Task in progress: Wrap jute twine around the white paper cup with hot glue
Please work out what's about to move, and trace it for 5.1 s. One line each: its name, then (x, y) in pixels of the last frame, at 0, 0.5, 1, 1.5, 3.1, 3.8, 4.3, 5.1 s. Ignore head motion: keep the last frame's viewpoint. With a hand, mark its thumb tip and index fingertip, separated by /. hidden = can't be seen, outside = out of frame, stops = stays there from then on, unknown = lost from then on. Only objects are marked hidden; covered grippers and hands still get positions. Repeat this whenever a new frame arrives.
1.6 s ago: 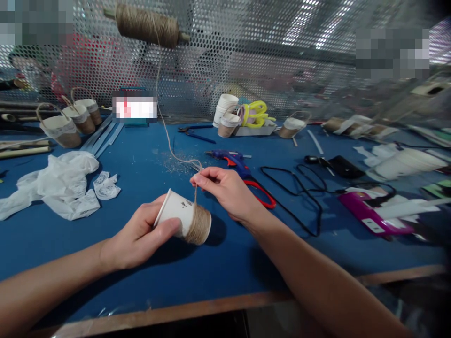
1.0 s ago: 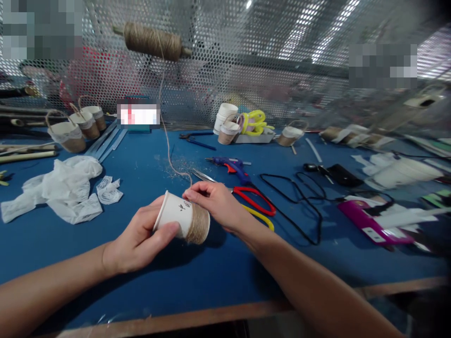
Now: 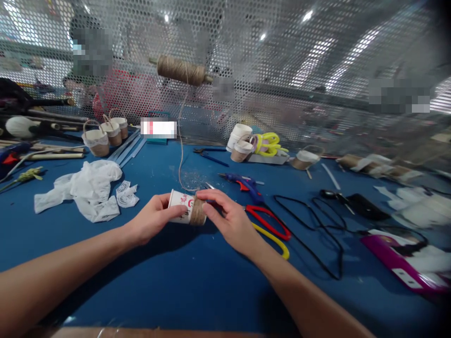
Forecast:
white paper cup wrapped with twine: (187, 208) (195, 224) (188, 226) (187, 227) (184, 209) stops
blue hot glue gun: (245, 184) (245, 184) (245, 184) (245, 184) (243, 220) (240, 224) (242, 229) (246, 225)
jute twine strand: (181, 163) (182, 172) (183, 169) (167, 168) (179, 160) stops
left hand: (190, 208)/(192, 205) (197, 232)/(196, 228) (195, 212)/(192, 225) (193, 215)/(183, 230) (186, 202)/(187, 213) (186, 204)/(189, 212) (186, 204)/(190, 213) (186, 208)/(187, 220)
right hand: (203, 205)/(197, 198) (196, 207)/(190, 206) (225, 182)/(219, 193) (186, 196)/(174, 206) (232, 232)/(237, 240) (232, 235)/(232, 234) (232, 239)/(230, 240) (236, 238)/(233, 238)

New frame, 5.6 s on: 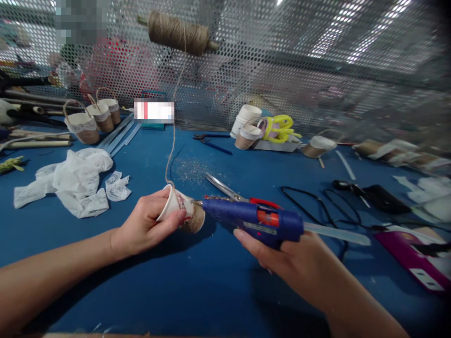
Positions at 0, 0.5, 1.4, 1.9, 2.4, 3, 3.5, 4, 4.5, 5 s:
white paper cup wrapped with twine: (183, 209) (179, 205) (185, 212) (182, 213) (191, 235) (188, 228) (190, 231) (189, 228) (188, 222) (189, 223)
blue hot glue gun: (254, 220) (248, 233) (248, 211) (254, 167) (251, 178) stops
jute twine strand: (172, 150) (169, 151) (172, 146) (166, 145) (171, 153) (213, 133) (191, 151) (184, 161) (181, 158) (184, 157)
left hand: (183, 212)/(177, 230) (181, 199)/(186, 210) (184, 212)/(179, 230) (180, 210)/(175, 227) (193, 246)/(186, 263) (188, 208)/(195, 223) (193, 216)/(195, 229) (191, 214)/(192, 229) (185, 215)/(191, 225) (185, 225)/(181, 243)
right hand: (238, 237)/(249, 252) (233, 242)/(230, 240) (235, 227)/(240, 238) (250, 168)/(256, 181) (188, 176)/(176, 201) (229, 169)/(223, 175) (211, 188)/(204, 185) (205, 206)/(205, 202) (202, 194)/(207, 199) (198, 199)/(203, 206)

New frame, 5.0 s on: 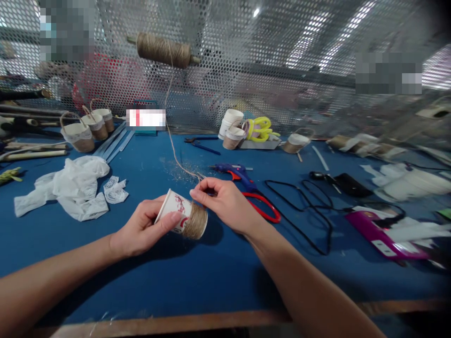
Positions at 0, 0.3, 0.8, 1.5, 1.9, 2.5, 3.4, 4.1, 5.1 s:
white paper cup wrapped with twine: (183, 214) (184, 216) (180, 208) (176, 193) (173, 197) (178, 203) (185, 215) stops
jute twine strand: (175, 158) (176, 158) (173, 158) (166, 151) (166, 154) (170, 155) (172, 163) stops
left hand: (179, 215)/(177, 232) (178, 219)/(173, 236) (175, 202)/(182, 210) (170, 185)/(178, 192) (173, 195)/(177, 197) (177, 199)/(184, 208) (184, 218)/(183, 228) (184, 217)/(183, 224) (184, 214)/(186, 219)
right hand: (190, 193)/(195, 199) (188, 192)/(192, 199) (190, 187)/(195, 196) (184, 205)/(186, 179) (182, 206)/(184, 187) (189, 200)/(184, 189) (189, 198)/(193, 200) stops

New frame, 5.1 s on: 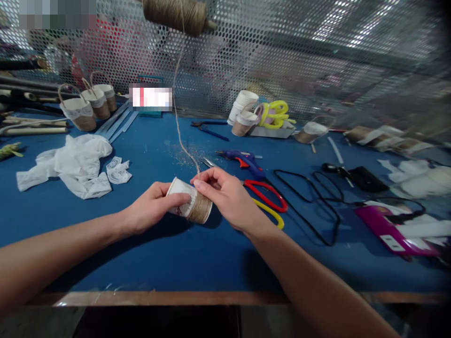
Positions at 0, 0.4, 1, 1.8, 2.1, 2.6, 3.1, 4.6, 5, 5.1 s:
white paper cup wrapped with twine: (190, 201) (189, 204) (189, 209) (180, 187) (178, 185) (178, 181) stops
blue hot glue gun: (244, 161) (244, 161) (244, 161) (246, 149) (242, 165) (241, 179) (239, 184) (234, 194) stops
jute twine strand: (180, 144) (171, 143) (168, 146) (167, 131) stops
left hand: (190, 196)/(191, 202) (190, 197)/(186, 211) (193, 202)/(184, 217) (183, 184)/(179, 195) (181, 183)/(178, 196) (179, 183)/(178, 194) (180, 183)/(177, 195) (180, 177)/(185, 186) stops
right hand: (195, 181)/(199, 185) (194, 180)/(190, 186) (185, 190)/(182, 187) (247, 163)/(252, 158) (232, 183)/(234, 180) (223, 193)/(227, 200) (223, 195)/(229, 206) (232, 206)/(224, 203) (229, 202)/(228, 202) (228, 202)/(227, 203)

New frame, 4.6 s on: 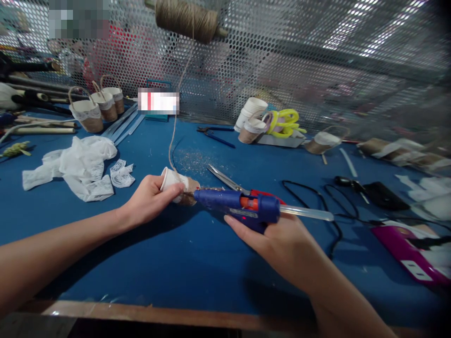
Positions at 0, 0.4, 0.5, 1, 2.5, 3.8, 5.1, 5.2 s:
white paper cup wrapped with twine: (180, 187) (180, 187) (180, 187) (180, 188) (185, 192) (185, 194) (189, 204) (191, 209)
blue hot glue gun: (240, 206) (240, 207) (240, 207) (239, 210) hidden (254, 202) (257, 169) (257, 169)
left hand: (183, 185)/(188, 194) (184, 186)/(186, 196) (184, 185)/(185, 196) (184, 185)/(187, 193) (185, 198)/(181, 212) (185, 196)/(181, 209) (188, 211)/(180, 225) (190, 214)/(179, 230)

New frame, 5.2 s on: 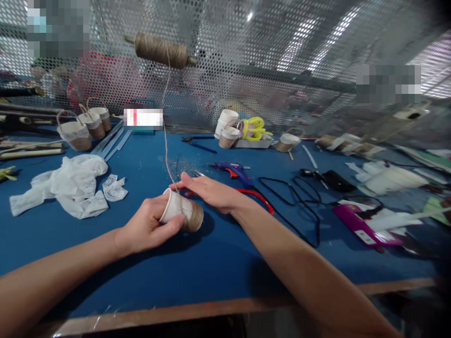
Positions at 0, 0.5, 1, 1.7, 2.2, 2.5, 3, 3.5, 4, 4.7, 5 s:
white paper cup wrapped with twine: (183, 211) (183, 210) (186, 214) (184, 213) (175, 199) (174, 196) (173, 191) (181, 202) (183, 215) (181, 218) (176, 205)
jute twine strand: (166, 155) (185, 145) (183, 150) (179, 153) (167, 151) (166, 149) (161, 145) (169, 149) (180, 148) (166, 149) (162, 150)
left hand: (182, 216)/(174, 231) (180, 202)/(180, 217) (182, 211)/(183, 226) (178, 214)/(173, 235) (173, 184)/(178, 190) (167, 180)/(177, 185) (171, 177)/(178, 183) (181, 206)/(182, 206) (186, 219)/(182, 223) (183, 211)/(182, 220) (178, 198)/(177, 207)
right hand: (180, 173)/(172, 193) (199, 178)/(198, 181) (195, 183)/(196, 188) (187, 192)/(191, 197) (186, 192)/(184, 181) (183, 203)/(182, 178) (190, 204)/(187, 178) (191, 181)/(182, 187) (180, 183)/(177, 184) (175, 182)/(169, 180) (233, 173)/(236, 170)

